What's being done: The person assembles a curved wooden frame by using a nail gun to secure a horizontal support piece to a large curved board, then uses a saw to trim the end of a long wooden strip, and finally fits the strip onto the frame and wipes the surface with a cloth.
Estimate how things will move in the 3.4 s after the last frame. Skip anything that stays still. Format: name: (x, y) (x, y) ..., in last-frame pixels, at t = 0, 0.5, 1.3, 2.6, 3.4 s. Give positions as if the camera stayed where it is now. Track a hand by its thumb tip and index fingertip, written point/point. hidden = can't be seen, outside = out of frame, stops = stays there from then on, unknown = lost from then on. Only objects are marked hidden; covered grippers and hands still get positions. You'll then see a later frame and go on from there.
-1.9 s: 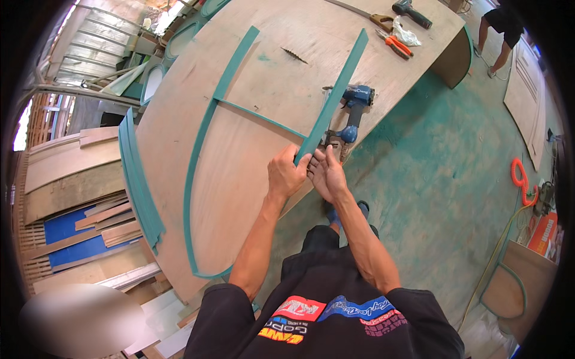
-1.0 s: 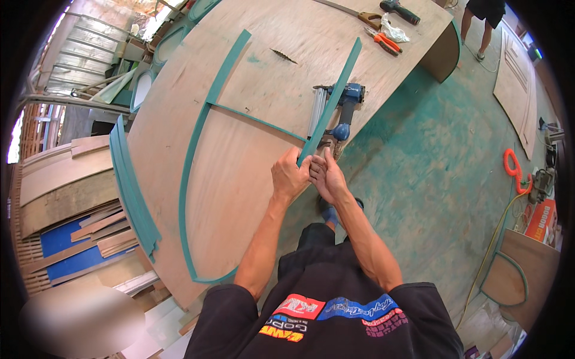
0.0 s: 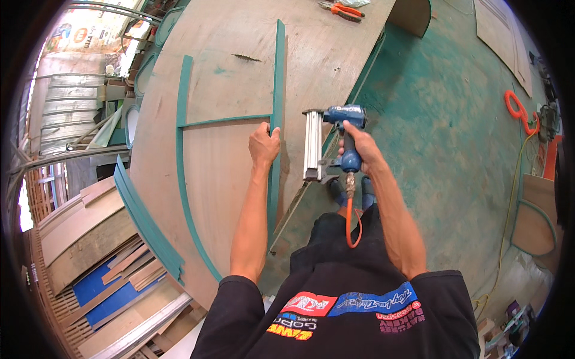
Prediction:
curved plywood frame with teal edging: (225, 175) (219, 175) (230, 178) (234, 183) (233, 184)
blue pneumatic nail gun: (337, 136) (311, 172) (305, 165) (311, 167) (312, 168)
left hand: (279, 128)/(271, 135) (273, 129)/(265, 134) (255, 187)/(260, 198) (262, 207)/(265, 215) (262, 208)/(265, 215)
right hand: (343, 129)/(343, 134) (317, 161)/(314, 163) (310, 161)/(305, 162) (305, 168)/(305, 173) (305, 169)/(302, 172)

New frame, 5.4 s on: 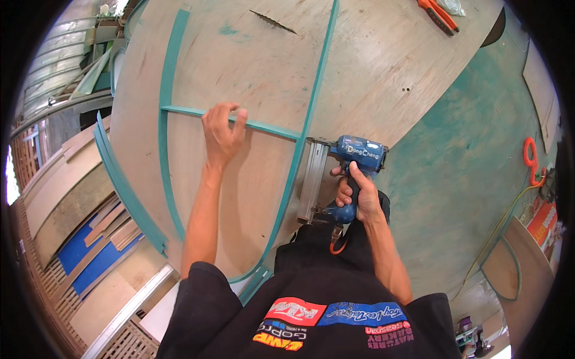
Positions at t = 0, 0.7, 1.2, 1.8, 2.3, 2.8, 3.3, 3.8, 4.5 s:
curved plywood frame with teal edging: (235, 180) (245, 180) (241, 176) (240, 176) (209, 178) (212, 188) (207, 198) (217, 208) (218, 210)
blue pneumatic nail gun: (344, 175) (345, 173) (344, 173) (343, 174) (423, 196) (460, 147) (390, 4) outside outside
left hand: (245, 110)/(239, 111) (314, 109)/(292, 113) (319, 109)/(291, 112) (318, 110)/(291, 112) (286, 107)/(273, 109) (305, 203)/(290, 200) (296, 199)/(288, 201) (298, 210)/(289, 212) (314, 201)/(303, 203)
right hand: (356, 161)/(337, 172) (355, 162)/(335, 172) (351, 163)/(334, 174) (349, 164)/(334, 174) (444, 192)/(424, 190) (475, 143)/(466, 135) (397, 24)/(395, 3) (399, 10)/outside outside

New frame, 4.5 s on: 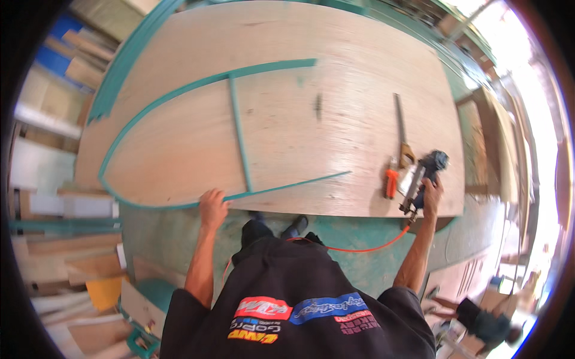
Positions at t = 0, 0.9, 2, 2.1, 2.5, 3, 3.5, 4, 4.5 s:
curved plywood frame with teal edging: (184, 144) (192, 139) (187, 151) (185, 150) (181, 152) (175, 155) (179, 158) (184, 161) (183, 162)
blue pneumatic nail gun: (426, 178) (445, 195) stops
hand saw with wooden handle: (402, 135) (402, 135) (404, 126) (407, 121) (333, 154) (262, 229) (255, 236) stops
left hand: (230, 202)/(224, 196) (222, 203)/(217, 198) (233, 199)/(226, 194) (233, 198)/(226, 194) (233, 198)/(227, 194) (235, 166)/(235, 176) (232, 171)/(233, 177) stops
right hand: (426, 179)/(428, 173) (437, 196)/(446, 196) (408, 147)/(414, 148) (412, 139)/(416, 143) (341, 201)/(340, 194) (271, 252)/(275, 250) (266, 254)/(272, 259) stops

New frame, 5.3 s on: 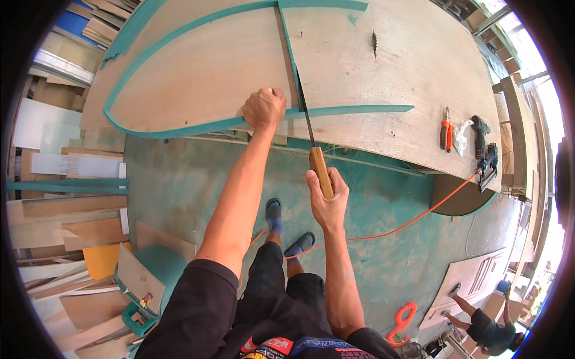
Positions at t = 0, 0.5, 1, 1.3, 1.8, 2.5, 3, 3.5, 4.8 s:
curved plywood frame with teal edging: (211, 72) (202, 75) (189, 71) (186, 83) (180, 102) (185, 92) (182, 94) (185, 92) (183, 98)
hand saw with wooden handle: (312, 139) (308, 154) (381, 123) (394, 152) (357, 147) (351, 221) (254, 249) (232, 250) (232, 226)
left hand: (273, 91)/(270, 101) (287, 114)/(273, 123) (272, 139)/(255, 131) (246, 170)/(227, 164) (236, 192)/(223, 184) (233, 179)/(210, 165) (233, 171)/(234, 131) (233, 165)/(244, 132) (230, 162)/(242, 131)
right hand: (311, 170)/(317, 182) (305, 190)/(309, 198) (358, 193)/(361, 197) (378, 229)/(378, 229) (349, 225)/(353, 221) (334, 282)/(335, 277) (249, 283)/(254, 285) (220, 275)/(240, 268) (224, 257)/(242, 245)

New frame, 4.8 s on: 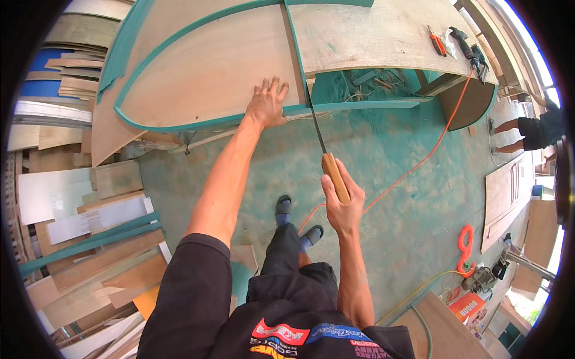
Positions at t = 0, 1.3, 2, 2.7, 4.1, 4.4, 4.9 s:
hand saw with wooden handle: (323, 146) (323, 147) (324, 158) (320, 142) (318, 146) (320, 145) (328, 179)
right hand: (325, 182)/(337, 164) (325, 183)/(336, 165) (324, 191)/(337, 171) (322, 179)/(333, 160) (320, 183)/(332, 164) (321, 176)/(331, 158) (331, 208)/(342, 185)

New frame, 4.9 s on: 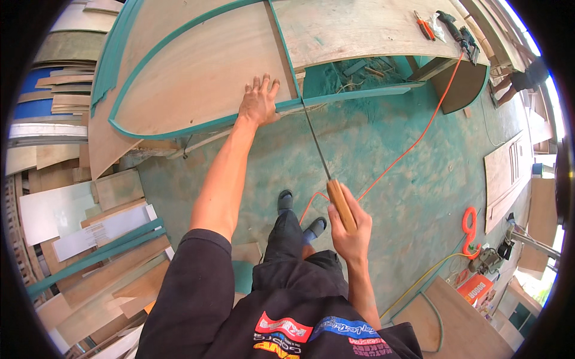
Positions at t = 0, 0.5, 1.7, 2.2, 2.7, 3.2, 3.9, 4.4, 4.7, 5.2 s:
curved plywood frame with teal edging: (205, 76) (208, 73) (211, 70) (214, 71) (230, 72) (228, 64) (224, 62) (218, 60) (223, 57) (224, 55)
hand saw with wooden handle: (326, 171) (318, 150) (320, 153) (321, 150) (321, 155) (314, 143) (315, 139) (317, 134) (307, 119) (308, 125)
left hand: (275, 112)/(276, 79) (272, 110)/(273, 77) (317, 103)/(305, 93) (318, 100)/(303, 95) (319, 108)/(314, 101) (317, 104)/(307, 100) (323, 101)/(315, 94) (323, 111)/(317, 106) stops
right hand: (331, 198)/(340, 175) (322, 180)/(331, 159) (317, 169)/(328, 148) (321, 179)/(332, 157) (312, 186)/(328, 164) (308, 171)/(323, 154) (309, 167)/(325, 152) (314, 164)/(331, 147) (304, 143)/(318, 131) (304, 149)/(319, 139)

